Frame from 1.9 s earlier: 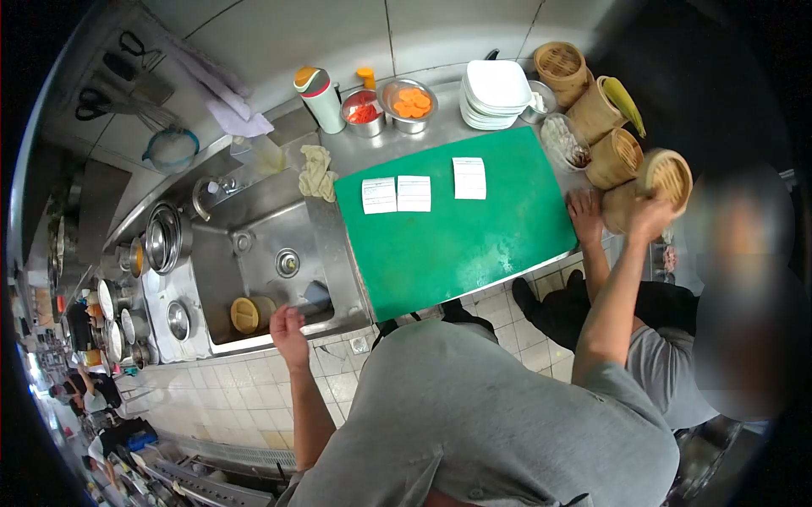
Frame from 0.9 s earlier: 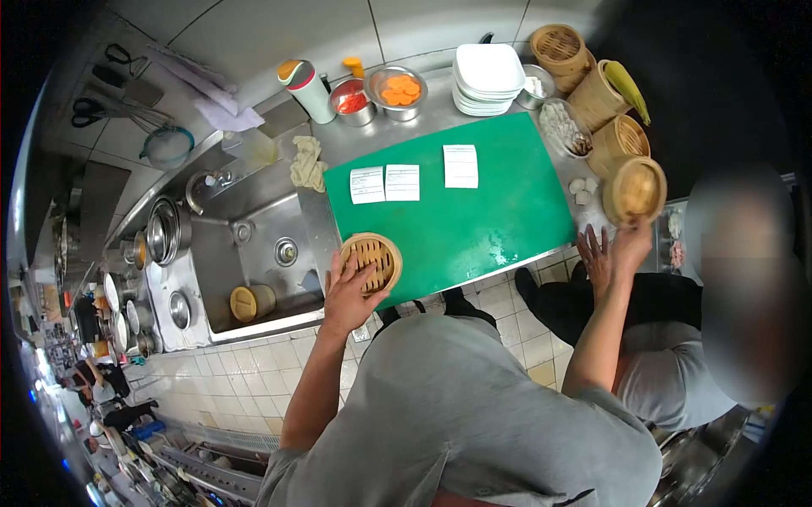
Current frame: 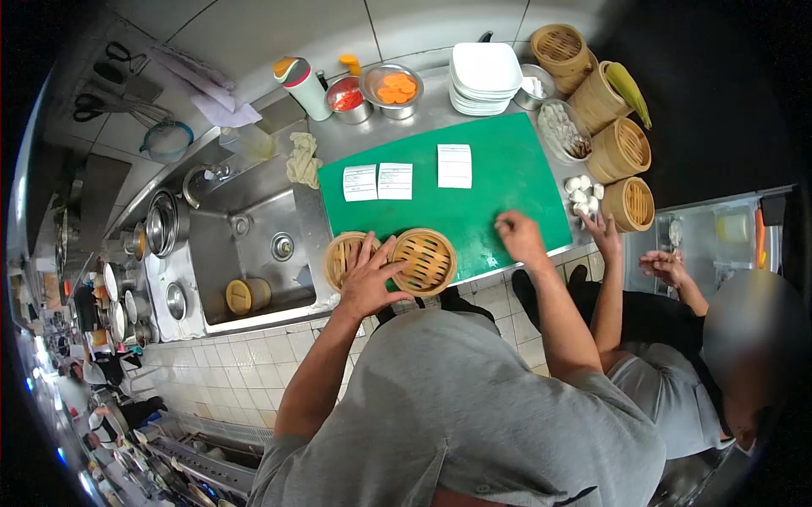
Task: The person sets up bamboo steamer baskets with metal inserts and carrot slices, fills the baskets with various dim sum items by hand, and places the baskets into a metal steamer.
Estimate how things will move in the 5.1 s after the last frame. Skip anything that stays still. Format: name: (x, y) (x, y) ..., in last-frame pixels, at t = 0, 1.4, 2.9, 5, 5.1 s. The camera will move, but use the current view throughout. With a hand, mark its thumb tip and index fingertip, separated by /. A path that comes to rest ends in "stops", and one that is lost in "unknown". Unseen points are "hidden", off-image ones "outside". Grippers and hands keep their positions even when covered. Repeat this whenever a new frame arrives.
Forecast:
left hand: (411, 297)/(406, 262) (157, 289)/(155, 288) (130, 230)/(125, 217) (249, 347)/(227, 333) (249, 347)/(227, 333)
right hand: (504, 221)/(505, 216) (479, 300)/(494, 299) (444, 349)/(453, 346) unknown

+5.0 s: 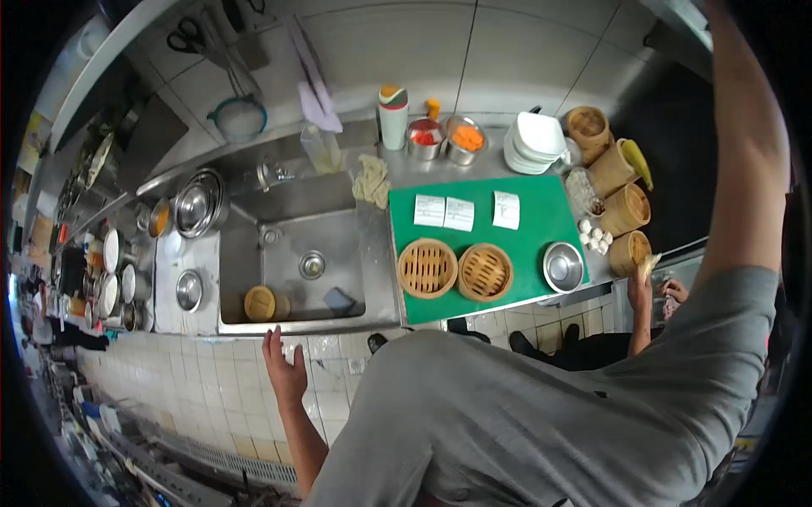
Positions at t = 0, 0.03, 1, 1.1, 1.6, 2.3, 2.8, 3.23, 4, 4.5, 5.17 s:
small bamboo steamer basket: (485, 271) (485, 271) (485, 271) (485, 271) (485, 271) (485, 271) (485, 271) (474, 277) (473, 302) (483, 297) (484, 295)
small bamboo steamer basket: (632, 251) (632, 251) (632, 251) (632, 251) (632, 251) (632, 251) (632, 251) (646, 249) (506, 259) (507, 246) (507, 246)
perforated metal insert: hidden hidden (444, 237) (438, 255) (444, 262) (452, 256) (464, 250) stops
left hand: (296, 345)/(276, 324) (296, 345)/(276, 324) (435, 268)/(438, 246) (437, 291)/(439, 269) (436, 287)/(425, 257) (472, 290)/(465, 248) (477, 301)/(480, 275) (468, 303)/(467, 275) (475, 293)/(483, 270) (497, 273)/(501, 256) (384, 323)/(366, 306)
right hand: outside outside (637, 277)/(631, 271) (647, 290)/(640, 284) (652, 287)/(652, 279) (573, 215)/(563, 200) (641, 255)/(639, 257) (655, 263)/(655, 267) (536, 266)/(539, 251) (566, 237)/(566, 229) (527, 193)/(524, 185)

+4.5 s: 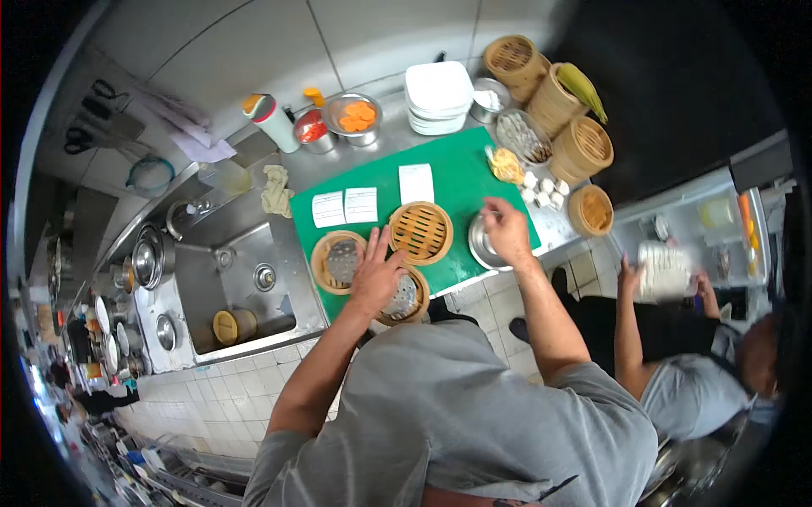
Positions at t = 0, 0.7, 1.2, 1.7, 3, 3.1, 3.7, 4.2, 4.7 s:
small bamboo steamer basket: (341, 261) (341, 261) (341, 261) (341, 261) (341, 261) (341, 261) (341, 261) (324, 261) (317, 266)
handful of carrot slices: hidden hidden hidden hidden (344, 122) (340, 123) (346, 155) (343, 252) (347, 253)
left hand: (403, 268)/(404, 248) (301, 339)/(279, 326) (279, 329)/(257, 314) unknown
right hand: (483, 209)/(484, 198) (414, 169)/(412, 159) unknown

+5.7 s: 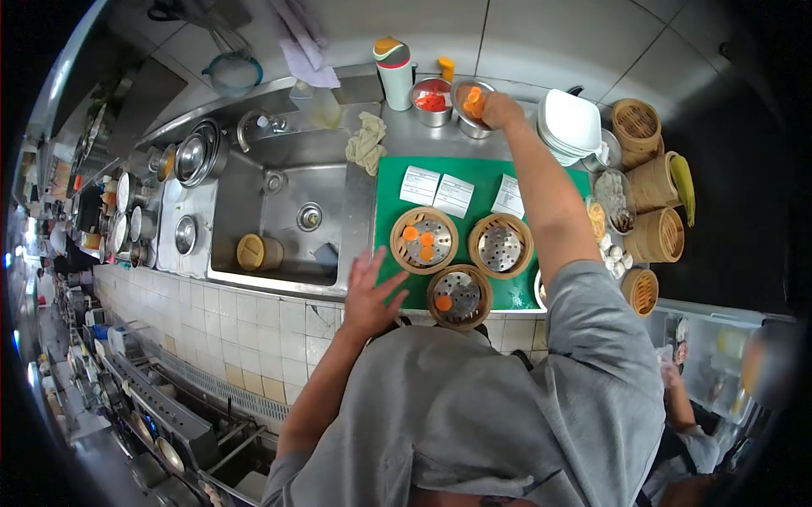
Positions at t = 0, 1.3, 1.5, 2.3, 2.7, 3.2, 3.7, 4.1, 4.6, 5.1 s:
small bamboo steamer basket: (459, 297) (459, 296) (457, 294) (443, 287) (440, 291) (442, 290) (450, 289) (453, 287) (449, 287) (447, 291)
handful of carrot slices: (477, 105) (457, 279) (454, 286) (440, 286) stops
translucent liner sheet: hidden hidden hidden hidden hidden hidden (597, 146) (601, 143) (603, 143) (653, 140)
left hand: (403, 292)/(406, 273) (451, 304)/(458, 282) (449, 303)/(457, 283) (431, 298)/(431, 282) (432, 296)/(433, 281) (435, 287)/(435, 272) (490, 285)/(496, 264) (484, 286)/(486, 260) (455, 289)/(453, 263) (456, 282)/(452, 253)
right hand: (486, 106)/(486, 99) (476, 294)/(479, 290) (471, 301)/(474, 292) unknown

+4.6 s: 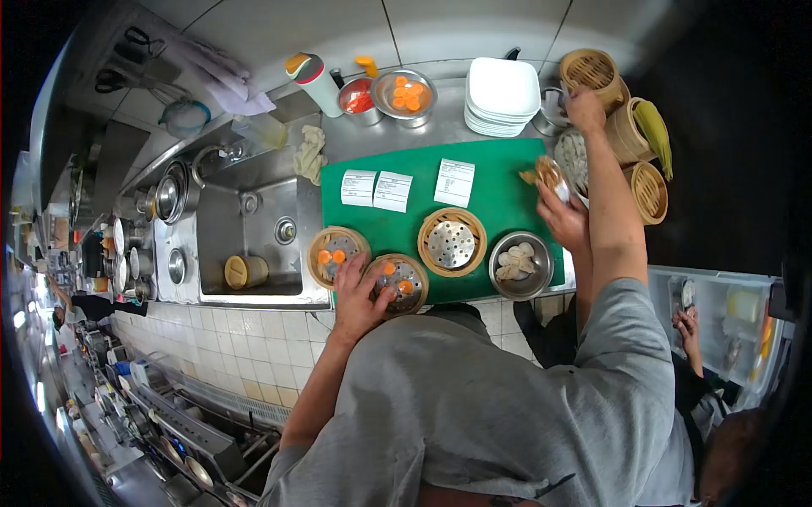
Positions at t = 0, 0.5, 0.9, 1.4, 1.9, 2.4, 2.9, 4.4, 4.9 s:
translucent liner sheet: (556, 104) (601, 87) (444, 265) (443, 254) (449, 244) stops
left hand: (392, 287)/(384, 262) (384, 281)/(376, 253) (425, 270)/(427, 262) (423, 251)/(427, 247) (437, 245)/(439, 243) (442, 250)/(440, 237) (441, 254)/(440, 239) (317, 285)/(307, 267) (382, 289)/(374, 264)
right hand: (571, 92)/(570, 90) (598, 83)/(594, 82) (452, 265)/(450, 249) (455, 260)/(453, 252) (460, 248)/(456, 241) (460, 249)/(462, 239) (462, 248)/(460, 237) (635, 155)/(644, 140) (599, 89)/(599, 77)

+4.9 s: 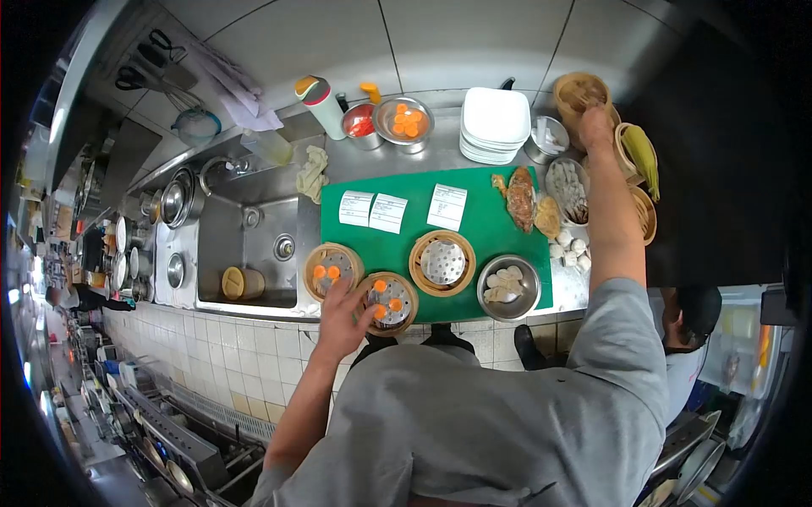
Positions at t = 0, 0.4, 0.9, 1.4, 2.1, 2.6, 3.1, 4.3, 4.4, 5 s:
large bamboo steamer basket: (582, 98) (587, 119) (466, 193) stops
paper order ticket: (447, 207) (438, 204) (404, 200) (386, 210) (407, 212) stops
paper order ticket: (355, 208) (355, 208) (332, 211) (330, 211) (333, 210) stops
plastic bag of meat: (520, 199) (520, 199) (520, 199) (520, 199) (520, 199) (520, 199) (520, 199) (518, 184) (480, 174) (223, 327)
left hand: (372, 303)/(366, 279) (420, 224)/(431, 206) (391, 232)/(398, 205) (382, 232)/(387, 212) (345, 222)/(333, 204) (290, 261)/(276, 245) unknown
right hand: (589, 117)/(589, 105) (589, 160)/(593, 151) (489, 218)/(483, 208) (514, 190)/(510, 176) (547, 225)/(549, 200) unknown

